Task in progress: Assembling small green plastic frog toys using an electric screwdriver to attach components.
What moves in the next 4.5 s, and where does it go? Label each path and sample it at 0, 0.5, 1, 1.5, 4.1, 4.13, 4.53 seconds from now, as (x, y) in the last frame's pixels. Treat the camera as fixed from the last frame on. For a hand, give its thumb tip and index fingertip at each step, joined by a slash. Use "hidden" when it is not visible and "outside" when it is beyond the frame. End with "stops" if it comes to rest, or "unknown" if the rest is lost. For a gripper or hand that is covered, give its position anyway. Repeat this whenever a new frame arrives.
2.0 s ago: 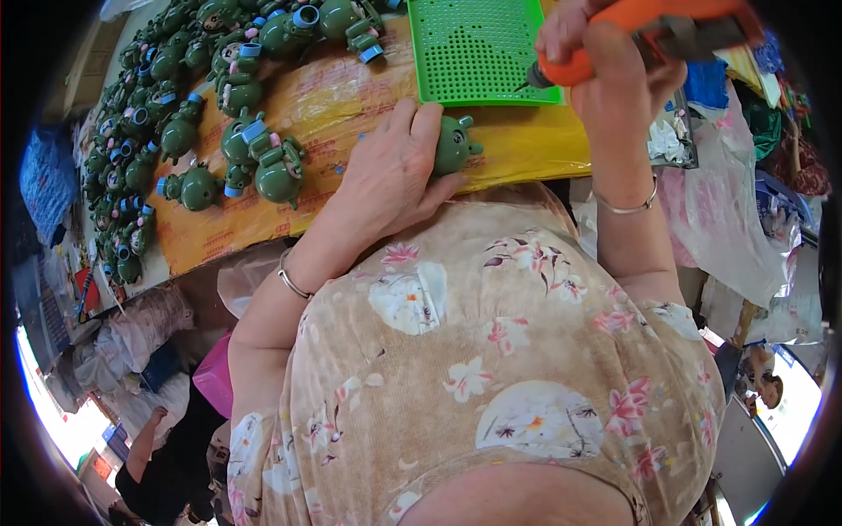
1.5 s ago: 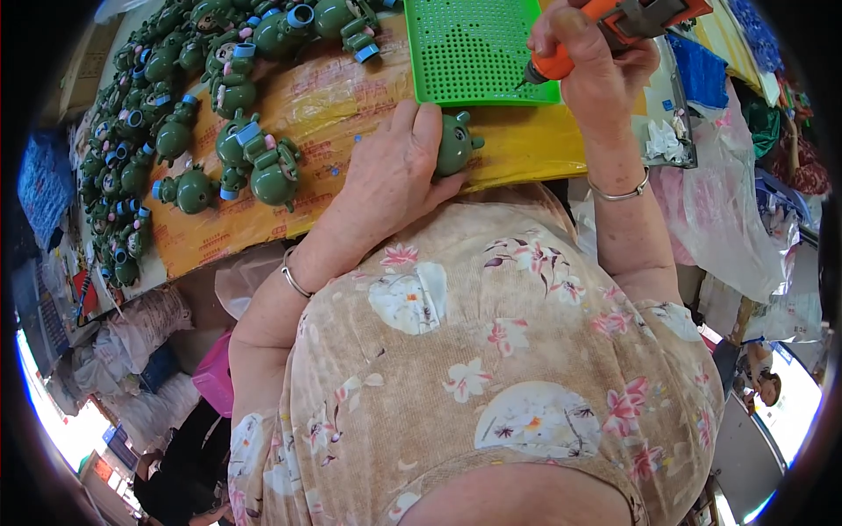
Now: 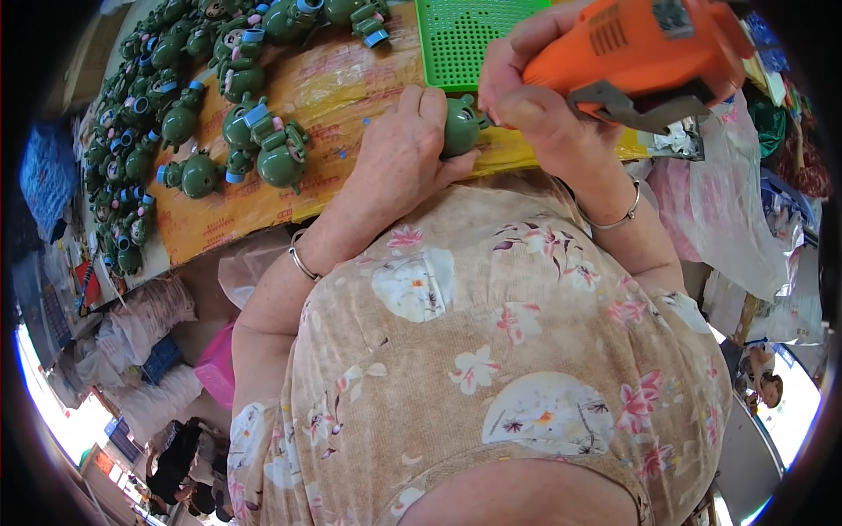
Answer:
orange electric screwdriver: (629, 59) (650, 25) (637, 20) (678, 65) (655, 70) (651, 69) (637, 60)
green plastic frog toy: (451, 128) (420, 126) (411, 136) (449, 132) (461, 125) stops
left hand: (468, 158)/(444, 109) (446, 154)/(404, 100) (403, 160)/(415, 101) (452, 152)/(436, 110) (458, 145)/(432, 114) stops
right hand: (458, 135)/(460, 154) (598, 6)/outside (568, 10)/outside (642, 53)/outside (608, 148)/(574, 31) (603, 148)/(571, 33) (548, 90)/(538, 36)

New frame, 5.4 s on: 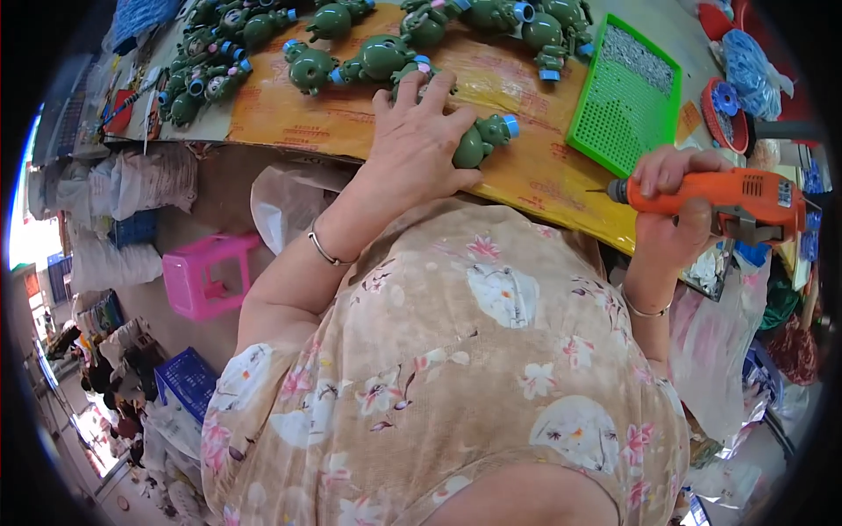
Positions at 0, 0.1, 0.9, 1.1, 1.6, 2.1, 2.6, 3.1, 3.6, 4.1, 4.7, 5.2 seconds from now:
orange electric screwdriver: (717, 200) (712, 198) (698, 162) (714, 183) (741, 213) (745, 192) (737, 198) (741, 197) (742, 203) (721, 194) (737, 179) (734, 178)
green plastic frog toy: (478, 141) (464, 137) (340, 217) hidden hidden hidden hidden hidden hidden hidden hidden hidden
green plastic frog toy: (413, 79) (416, 84) (322, 211) hidden hidden hidden hidden hidden hidden hidden hidden hidden
green plastic frog toy: (376, 60) (376, 60) (376, 60) (376, 60) (433, 75) (516, 133) (528, 169) (550, 191) (556, 194) (557, 194) (539, 178) (540, 178)
left hand: (463, 164)/(471, 114) (446, 166)/(458, 110) (338, 237)/(326, 219) (322, 201)/(312, 196) (420, 109)/(409, 68) (494, 167)/(526, 109) (518, 204)/(546, 141) (545, 218)/(567, 168) (553, 216)/(557, 172) (547, 214)/(556, 173) (534, 206)/(539, 158) (535, 205)/(542, 156)
right hand: (701, 209)/(692, 153) (691, 208)/(687, 157) (683, 166)/(680, 119) (691, 189)/(696, 140) (720, 204)/(728, 165) (713, 170)/(725, 156) (699, 175)/(712, 160) (705, 173)/(717, 157) (699, 135)/(665, 125) (643, 145)/(617, 175) (701, 147)/(719, 138) (689, 151)/(714, 143)

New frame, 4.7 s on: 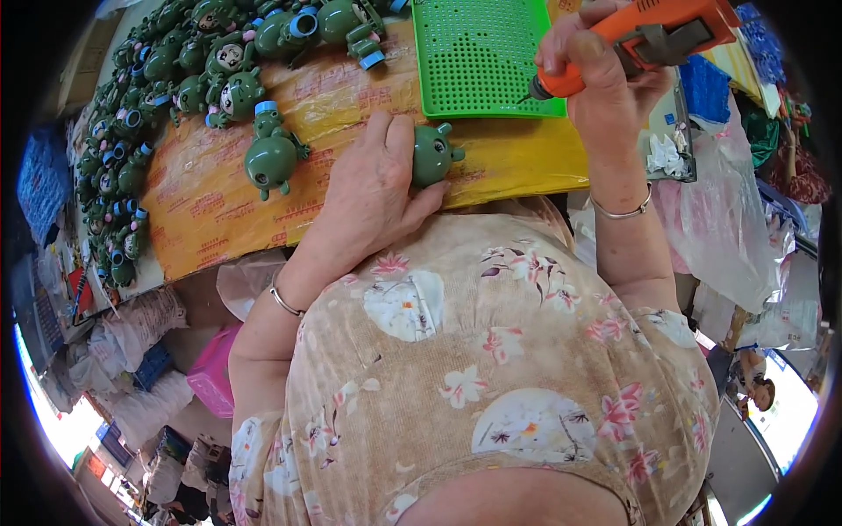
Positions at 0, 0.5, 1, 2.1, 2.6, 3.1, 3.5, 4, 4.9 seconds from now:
orange electric screwdriver: (638, 39) (634, 40) (650, 50) (604, 69) (639, 39) (623, 38) (622, 35) (648, 97) (659, 80)
green plastic frog toy: (426, 154) (428, 153) (427, 148) (432, 145) (401, 151) (400, 165) (421, 170) (449, 167) (433, 158)
left hand: (436, 185)/(410, 139) (437, 182)/(414, 134) (440, 175)/(415, 130) (444, 173)/(419, 131) (429, 176)/(389, 131) (389, 189)/(399, 130) (421, 199)/(412, 132) (448, 184)/(439, 146) (440, 187)/(417, 143)
right hand: (566, 27)/(591, 2) (557, 40)/(588, 12) (559, 36)/(597, 6) (474, 141)/(464, 107) (584, 10)/outside (553, 40)/(572, 1) (541, 40)/(575, 11) (606, 185)/(568, 48) (596, 83)/(600, 18)

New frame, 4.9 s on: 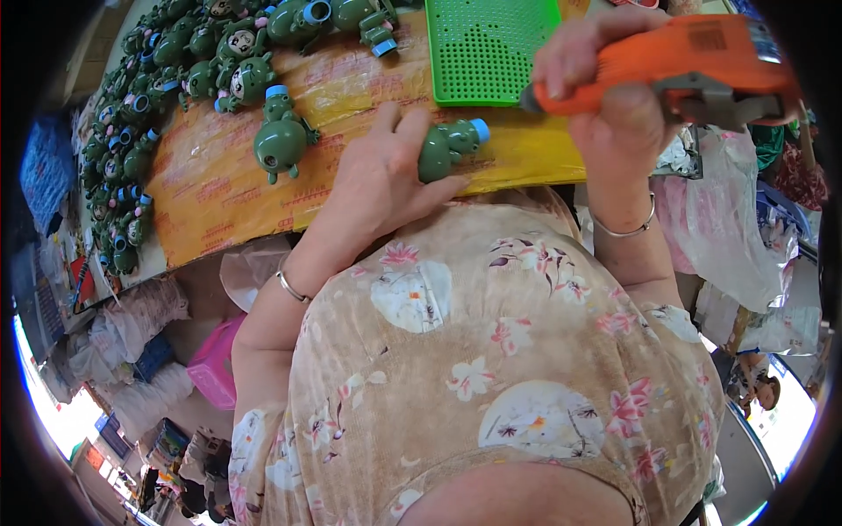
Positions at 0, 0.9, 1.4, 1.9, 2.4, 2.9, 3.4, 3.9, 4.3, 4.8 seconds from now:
orange electric screwdriver: (671, 72) (639, 40) (675, 75) (632, 72) (615, 57) (632, 34) (648, 39) (662, 42) (635, 24) (634, 17)
green plastic frog toy: (445, 147) (440, 141) (440, 138) (444, 139) (437, 137) (347, 101) (356, 69) stops
green plastic frog toy: (280, 137) (280, 137) (280, 137) (280, 137) (280, 137) (257, 151) (291, 145) (411, 159) (396, 131) (398, 139)
green perforated screw tray: (495, 45) (495, 45) (495, 45) (495, 45) (495, 45) (495, 45) (481, 19) (508, 56) stops
left hand: (450, 177)/(428, 133) (446, 166)/(420, 129) (444, 159)/(427, 118) (446, 161)/(428, 122) (449, 161)/(419, 126) (396, 140)/(331, 75) (322, 159)/(282, 115) (413, 194)/(411, 136) (402, 160)/(378, 114) (403, 173)/(391, 115)
right hand: (612, 71)/(613, 12) (551, 36)/(565, 0) (660, 88)/(632, 14) (559, 129)/(546, 38) (507, 84)/(529, 32) (541, 62)/outside (575, 41)/(585, 8) (599, 23)/(624, 5) (565, 5)/outside (571, 5)/outside

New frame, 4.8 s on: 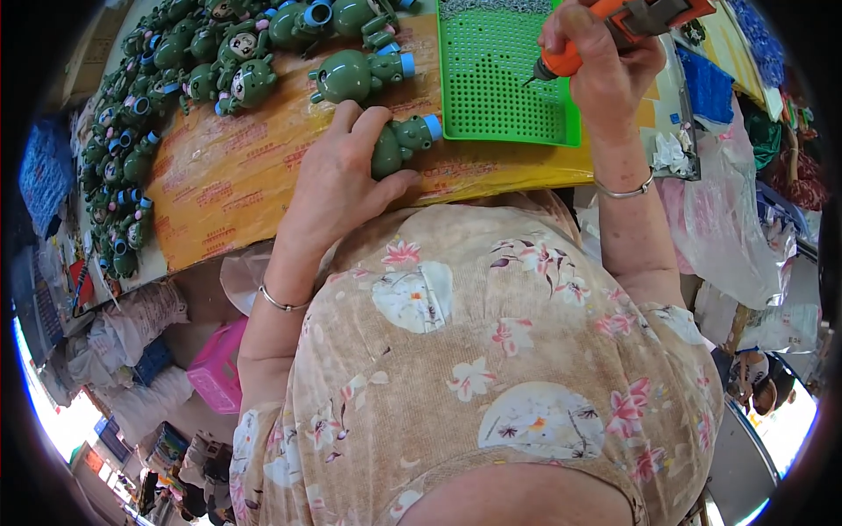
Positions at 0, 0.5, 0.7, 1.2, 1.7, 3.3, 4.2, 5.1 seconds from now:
orange electric screwdriver: (629, 22) (618, 34) (593, 27) (566, 22) (586, 18) (603, 47) (584, 57) (529, 20)
green plastic frog toy: (397, 143) (416, 142) (421, 140) (422, 140) (426, 140) (401, 147) (408, 147) (421, 150)
left hand: (402, 177)/(390, 119) (419, 156)/(403, 129) (421, 153)/(406, 126) (421, 154)/(406, 128) (425, 159)/(408, 132) (447, 147)/(436, 126) (451, 160)/(428, 141) (434, 171)/(417, 130)
right hand: (567, 11)/outside (563, 35)/outside (523, 137)/(585, 22) (487, 106)/(538, 5) (474, 25)/outside (664, 58)/outside (638, 50)/outside (432, 64)/outside

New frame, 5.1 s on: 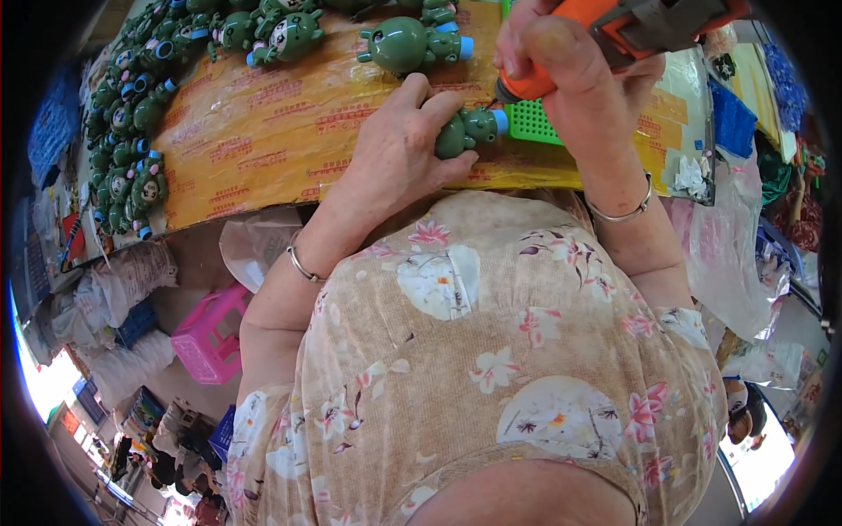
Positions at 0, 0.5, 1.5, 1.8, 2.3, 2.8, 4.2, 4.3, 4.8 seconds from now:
orange electric screwdriver: (612, 32) (612, 38) (666, 37) (679, 39) (668, 63) (644, 42) (610, 65) (631, 72) (693, 106)
green plastic frog toy: (462, 133) (465, 129) (459, 111) (454, 109) (464, 106) (467, 108) (453, 106) (454, 106) (445, 93)
left hand: (465, 157)/(456, 113) (469, 157)/(460, 115) (465, 143)/(443, 99) (466, 140)/(444, 92) (471, 135)/(446, 90) (468, 137)/(451, 90) (458, 142)/(436, 86) (460, 143)/(440, 81) (493, 157)/(490, 139)
right hand: (514, 48)/outside (487, 44)/outside (620, 6)/(635, 1) (637, 7)/(652, 3) (631, 30)/outside (537, 35)/outside (465, 151)/(512, 125) (508, 119)/(552, 29) unknown

